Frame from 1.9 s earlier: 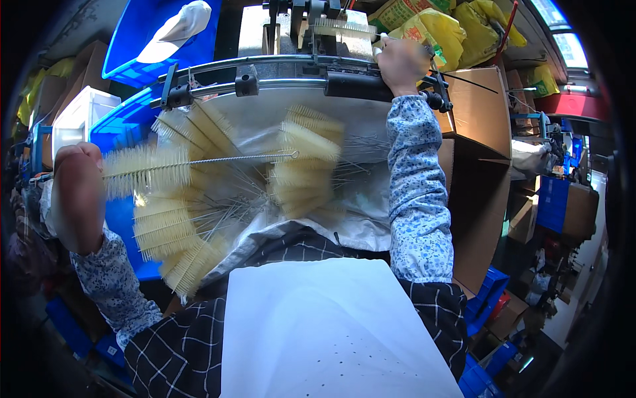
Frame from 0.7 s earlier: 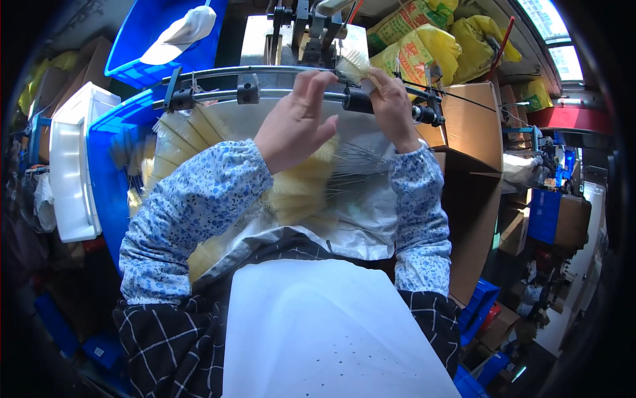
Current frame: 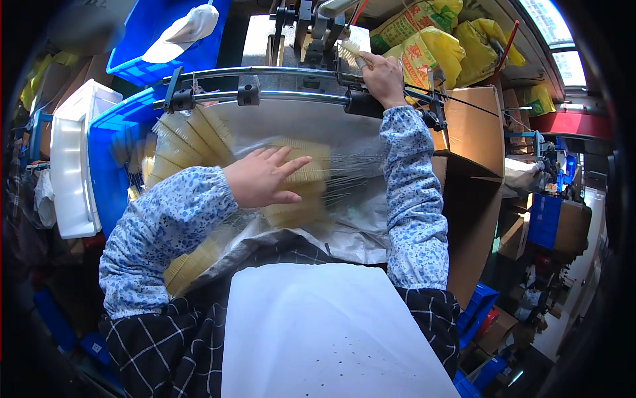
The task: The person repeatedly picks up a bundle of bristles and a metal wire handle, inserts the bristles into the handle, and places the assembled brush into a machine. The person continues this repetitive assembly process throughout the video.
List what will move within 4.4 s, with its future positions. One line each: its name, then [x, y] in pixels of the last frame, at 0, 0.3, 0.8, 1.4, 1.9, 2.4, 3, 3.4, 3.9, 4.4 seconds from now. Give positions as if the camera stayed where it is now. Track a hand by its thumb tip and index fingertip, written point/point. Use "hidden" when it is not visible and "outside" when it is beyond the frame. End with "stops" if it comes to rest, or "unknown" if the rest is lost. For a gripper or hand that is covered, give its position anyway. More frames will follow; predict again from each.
wire-handled bottle brush: [356, 54] [353, 48] [365, 46] [352, 44] [307, 36] [357, 45] [409, 67] [306, 142] stops
wire-handled bottle brush: hidden hidden hidden hidden [173, 202] [186, 208] [156, 223] [249, 213] [363, 54] [362, 51]
sliding carriage with black grip: [372, 103] [372, 103] [372, 101] [358, 99] [305, 91] [365, 102] [378, 106] stops
left hand: [292, 199]/[302, 156] [109, 195]/[107, 179] [116, 192]/[126, 181] [111, 207]/[112, 192] [156, 238]/[149, 211] [159, 219]/[157, 205] [76, 238]/[69, 232] [208, 229]/[202, 205] [143, 221]/[138, 203] [125, 213]/[120, 202]
right hand: [362, 63]/[359, 56] [366, 58]/[356, 48] [388, 71]/[402, 54] [378, 66]/[383, 54] [338, 56]/[345, 45] [386, 68]/[391, 56] [438, 96]/[434, 87] [269, 220]/[252, 205] [377, 66]/[374, 58] [373, 59]/[369, 49]

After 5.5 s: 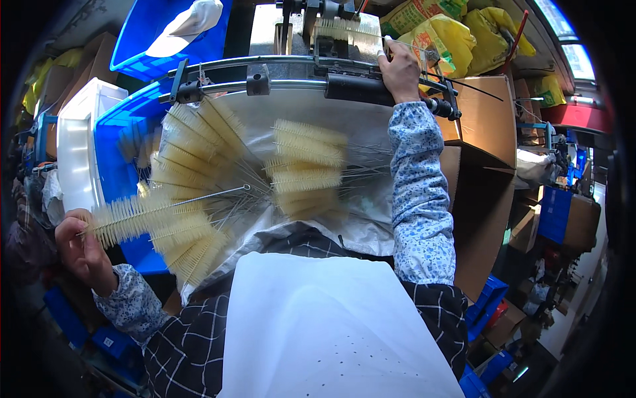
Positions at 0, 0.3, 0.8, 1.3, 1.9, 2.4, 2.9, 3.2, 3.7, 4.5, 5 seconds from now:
wire-handled bottle brush: [356, 30] [324, 26] [322, 27] [382, 41] [342, 29] [342, 31] [380, 41] [385, 44] [498, 67] [516, 76] [510, 70]
wire-handled bottle brush: [154, 212] [161, 211] [164, 211] [161, 213] [160, 214] [154, 217] [159, 221] [159, 220] [147, 208] [135, 218] [136, 224]
sliding carriage with black grip: [361, 88] [327, 84] [325, 85] [383, 95] [346, 87] [346, 88] [386, 97] stops
left hand: [91, 236]/[80, 221] [94, 235]/[82, 219] [92, 234]/[81, 219] [85, 236]/[75, 223] [81, 236]/[71, 223] [81, 240]/[71, 231] [89, 242]/[79, 230] [87, 243]/[75, 229] [75, 228]/[67, 211] [72, 237]/[62, 220] [75, 238]/[65, 221]
right hand: [382, 53]/[386, 40] [354, 46]/[361, 35] [352, 47]/[358, 36] [404, 59]/[409, 49] [369, 49]/[375, 40] [371, 52]/[377, 40] [414, 54]/[415, 45] [427, 56]/[423, 52] [524, 103]/[526, 97] [538, 107]/[543, 107] [529, 106]/[534, 106]

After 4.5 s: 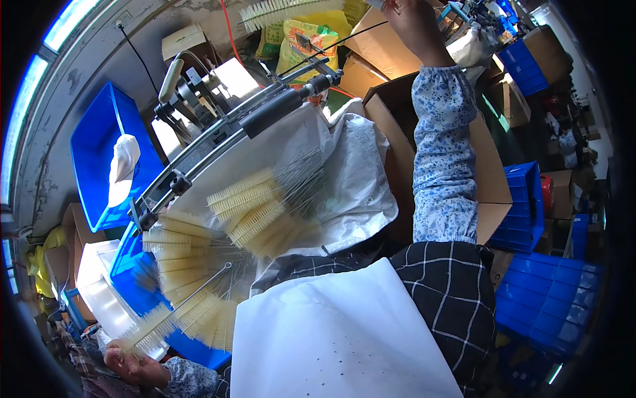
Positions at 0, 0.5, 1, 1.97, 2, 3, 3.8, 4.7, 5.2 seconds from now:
wire-handled bottle brush: [296, 7] [281, 13] [254, 222] [254, 222] [254, 222] [254, 222] [254, 222] [254, 222] hidden
wire-handled bottle brush: [161, 322] [165, 326] [203, 310] [216, 98] [216, 98] [225, 84] [182, 114] [236, 77] [226, 237]
wire-handled bottle brush: hidden hidden hidden [203, 315] [203, 315] [165, 319] [172, 324] [163, 288] [215, 206]
sliding carriage with black grip: [272, 112] [272, 112] [272, 112] [272, 112] [272, 112] [279, 112] [231, 145] [296, 100] [271, 115]
left hand: [125, 357]/[112, 348] [127, 356]/[115, 348] [153, 330]/[142, 327] [199, 334]/[186, 325] [200, 334]/[187, 325] [141, 365]/[130, 363] [141, 372]/[132, 370] [121, 323]/[114, 315] [168, 222]/[168, 206]
right hand: outside [360, 7]/[364, 1] [291, 180]/[274, 163] [245, 84]/[237, 81] [245, 85]/[237, 80] [268, 74]/[267, 60] [223, 102]/[221, 88] [284, 49]/[280, 42] [286, 131]/[274, 123]

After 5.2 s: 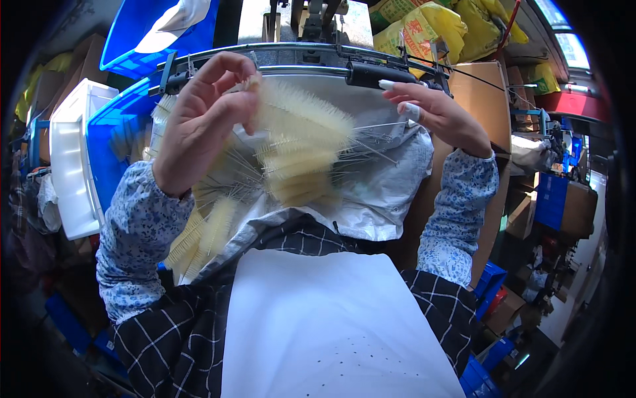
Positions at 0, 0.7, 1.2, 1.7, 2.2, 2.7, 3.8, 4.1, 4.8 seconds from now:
wire-handled bottle brush: [303, 117] [362, 31] [359, 25] [358, 28] [370, 26] [362, 22] [319, 13] [361, 21] [374, 69]
wire-handled bottle brush: [218, 225] [218, 225] [218, 225] [218, 225] [213, 217] [220, 235] [169, 265] [152, 234] [226, 147]
sliding carriage with black grip: [381, 77] [381, 77] [381, 77] [381, 77] [382, 82] [371, 78] [323, 71] [368, 77] [387, 83]
left hand: [247, 95]/[255, 77] [322, 204]/[331, 161] [300, 205]/[315, 166] [226, 272]/[222, 245] [201, 242]/[206, 227] [212, 264]/[209, 254] [87, 296]/[79, 275] [78, 264]/[73, 239] [149, 136]/[161, 111]
right hand: [402, 107]/[389, 90] [376, 39]/[371, 29] [376, 35]/[370, 28] [373, 34]/[368, 27] [385, 36]/[392, 17] [389, 42]/[397, 31] [354, 32]/[362, 22] [389, 41]/[396, 31] [440, 98]/[433, 82]

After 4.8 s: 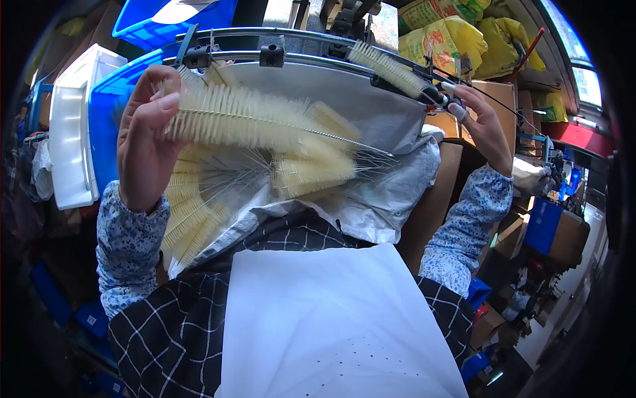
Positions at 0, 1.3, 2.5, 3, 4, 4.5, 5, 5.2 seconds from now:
wire-handled bottle brush: [393, 72] [341, 118] [341, 118] [341, 118] hidden hidden hidden hidden
wire-handled bottle brush: [253, 118] [395, 30] [362, 12] [351, 10] hidden hidden hidden hidden
wire-handled bottle brush: hidden [168, 115] [152, 130] [162, 120] [317, 96] [399, 35] [392, 32] [393, 31]
sliding carriage with black grip: [402, 87] [402, 87] [358, 70] [346, 68] [409, 86] stops
left hand: [171, 95]/[186, 74] [123, 120]/[119, 100] [87, 148]/[77, 125] [93, 132]/[83, 107] [263, 79]/[265, 68] [238, 124]/[256, 87] [234, 135]/[235, 97] [213, 125]/[215, 88]
right hand: [456, 109]/[451, 92] [411, 39]/[405, 26] [391, 36]/[400, 26] [382, 34]/[390, 25] [429, 116]/[422, 91] [416, 49]/[413, 36] [405, 43]/[407, 35] [407, 43]/[405, 32]

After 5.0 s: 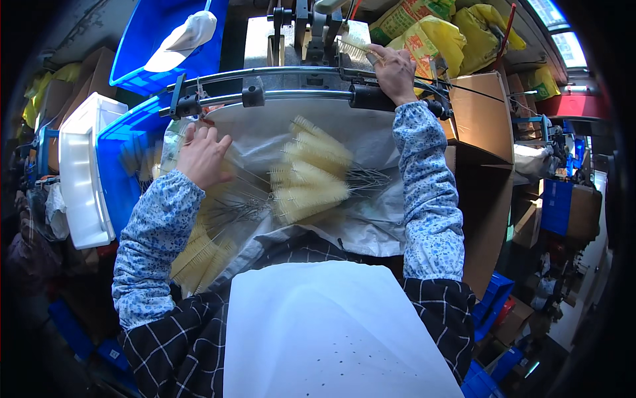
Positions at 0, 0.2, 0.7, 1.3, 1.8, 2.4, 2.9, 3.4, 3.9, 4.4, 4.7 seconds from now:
wire-handled bottle brush: [358, 48] [358, 46] [367, 44] [348, 39] [304, 33] [368, 42] [390, 55] [326, 123] stops
wire-handled bottle brush: hidden [212, 159] [210, 161] [154, 180] [167, 167] [141, 152] [214, 142] [342, 57] [355, 47] stops
wire-handled bottle brush: hidden hidden hidden hidden hidden hidden hidden hidden [219, 155] [203, 147] [185, 143]
sliding carriage with black grip: [378, 98] [378, 98] [380, 99] [359, 94] [308, 89] [376, 97] stops
left hand: [227, 174]/[223, 139] [207, 167]/[203, 134] [192, 159]/[195, 140] [101, 181]/[95, 162] [101, 164]/[100, 147] [72, 167]/[74, 144] [145, 129]/[153, 106] [238, 138]/[236, 100] [203, 158]/[209, 138] [178, 140]/[180, 119] [144, 144]/[142, 114]
right hand: [369, 57]/[369, 48] [372, 56]/[367, 45] [389, 61]/[402, 42] [377, 60]/[382, 44] [340, 51]/[343, 42] [393, 61]/[397, 47] [430, 81]/[426, 72] [356, 80]/[354, 64] [368, 58]/[367, 49] [367, 51]/[360, 42] [368, 51]/[368, 34]

